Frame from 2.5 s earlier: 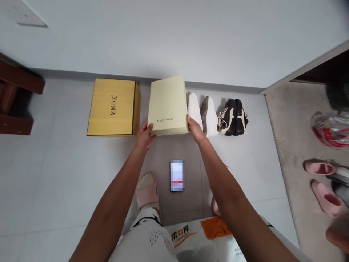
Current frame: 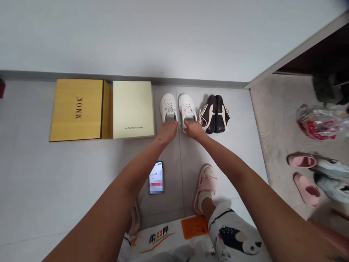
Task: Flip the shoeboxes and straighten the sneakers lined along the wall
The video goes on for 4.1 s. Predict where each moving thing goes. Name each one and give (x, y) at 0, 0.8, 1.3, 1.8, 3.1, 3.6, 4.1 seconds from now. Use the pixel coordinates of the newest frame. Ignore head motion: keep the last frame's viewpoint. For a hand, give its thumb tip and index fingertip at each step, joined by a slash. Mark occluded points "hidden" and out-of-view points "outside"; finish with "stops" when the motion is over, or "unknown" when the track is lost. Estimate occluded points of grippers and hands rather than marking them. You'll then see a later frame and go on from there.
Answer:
yellow MMOK shoebox: (80, 109) (80, 109) (80, 109) (80, 109) (80, 109) (80, 109) (54, 108)
left hand: (174, 128)/(177, 128) (208, 132)/(206, 125) (212, 128)/(212, 124) (209, 127)/(210, 125) unknown
right hand: (185, 129)/(186, 127) (219, 130)/(221, 127) (221, 130)/(222, 126) (220, 127)/(220, 123) (136, 176)/(132, 164) (98, 127)/(107, 125) (81, 124)/(82, 131)

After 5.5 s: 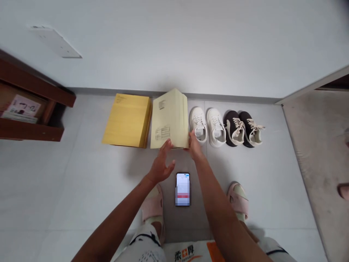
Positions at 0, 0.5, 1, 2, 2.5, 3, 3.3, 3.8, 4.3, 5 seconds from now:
left hand: (176, 162)/(174, 142) (125, 137)/(106, 134) (125, 135)/(109, 129) (194, 138)/(191, 130) (242, 146)/(240, 140) unknown
right hand: (187, 132)/(181, 133) (172, 143)/(178, 131) (191, 139)/(197, 131) (227, 140)/(227, 144) (253, 137)/(252, 140) (262, 140)/(258, 143) (271, 145)/(272, 144) (220, 144)/(220, 142) (151, 161)/(152, 155) (142, 117)/(152, 121)

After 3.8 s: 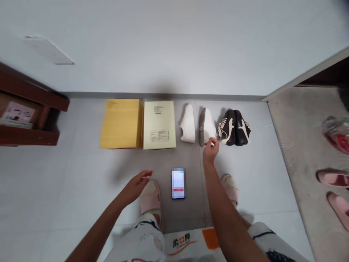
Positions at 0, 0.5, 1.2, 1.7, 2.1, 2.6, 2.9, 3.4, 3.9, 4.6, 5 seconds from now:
yellow MMOK shoebox: (122, 124) (122, 124) (121, 124) (121, 124) (123, 123) (122, 123) (117, 123) (112, 119) (113, 117) (124, 115) (111, 117)
left hand: (152, 177)/(153, 174) (100, 154)/(97, 152) (97, 139)/(95, 139) (96, 139)/(97, 139) (97, 135)/(109, 139) (101, 135)/(111, 136) (98, 138)/(105, 139) (94, 137)/(102, 136) (100, 136)/(106, 134) (117, 138)/(120, 139) (96, 138)/(99, 134)
right hand: (210, 141)/(210, 139) (146, 159)/(147, 154) (136, 119)/(146, 122) (131, 128)/(136, 126) (133, 129)/(144, 130) (129, 130)/(137, 132) unknown

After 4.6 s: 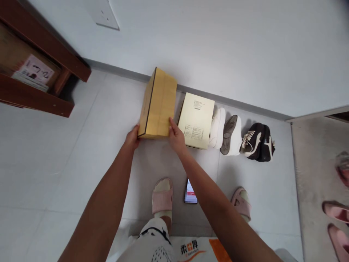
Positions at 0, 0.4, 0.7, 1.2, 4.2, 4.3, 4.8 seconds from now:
yellow MMOK shoebox: (158, 103) (147, 102) (147, 105) (148, 111) stops
left hand: (139, 125)/(141, 126) (124, 121)/(124, 117) (127, 122)/(122, 116) (131, 127)/(128, 120) (181, 126)/(181, 126) (178, 126)/(180, 128) (177, 133)/(178, 135)
right hand: (169, 126)/(169, 118) (160, 125)/(161, 122) (154, 132)/(156, 129) (156, 134)/(158, 130) (202, 130)/(197, 125) (203, 130)/(199, 125) (213, 133)/(211, 126)

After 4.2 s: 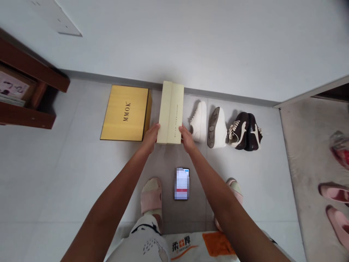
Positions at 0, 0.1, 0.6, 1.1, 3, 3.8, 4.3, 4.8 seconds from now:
left hand: (158, 124)/(162, 125) (157, 125)/(161, 127) (160, 133)/(162, 134) (154, 130)/(152, 128) (209, 140)/(203, 134) (204, 139)/(203, 136) (221, 144)/(221, 139) (238, 148)/(234, 146)
right hand: (180, 126)/(178, 122) (181, 126)/(180, 121) (192, 128)/(192, 121) (184, 129)/(181, 125) (215, 140)/(217, 137) (214, 142)/(214, 140) (240, 134)/(241, 131) (247, 146)/(250, 144)

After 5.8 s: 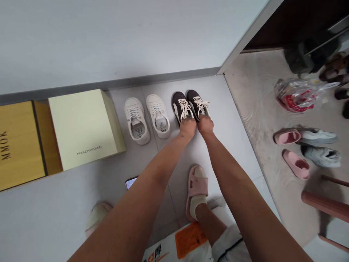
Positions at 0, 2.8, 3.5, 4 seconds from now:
yellow MMOK shoebox: (22, 143) outside (1, 150) (1, 150)
cream shoebox: (85, 129) (85, 129) (91, 128) (77, 120)
left hand: (191, 125)/(192, 124) outside (62, 171)/(74, 168) (60, 155)/(42, 154)

